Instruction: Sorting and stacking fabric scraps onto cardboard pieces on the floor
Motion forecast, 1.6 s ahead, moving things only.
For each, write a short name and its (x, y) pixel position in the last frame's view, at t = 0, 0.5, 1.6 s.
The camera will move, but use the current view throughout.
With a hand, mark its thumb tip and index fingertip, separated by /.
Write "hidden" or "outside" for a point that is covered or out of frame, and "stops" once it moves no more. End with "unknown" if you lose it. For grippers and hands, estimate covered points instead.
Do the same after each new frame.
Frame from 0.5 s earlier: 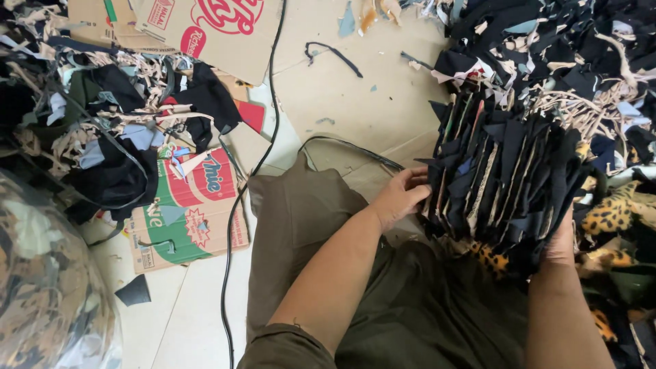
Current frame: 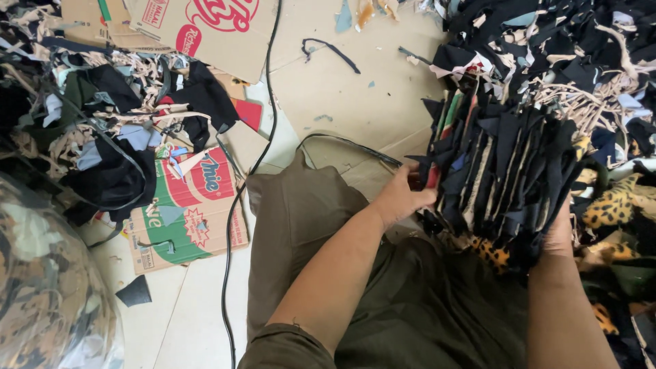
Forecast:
stack of black fabric and cardboard layers: (496, 174) (488, 168) (476, 162)
left hand: (434, 194)/(420, 167) (431, 182)/(411, 165) (464, 191)/(394, 161)
right hand: (548, 176)/(542, 159) (559, 171)/(551, 159) (529, 170)/(540, 151)

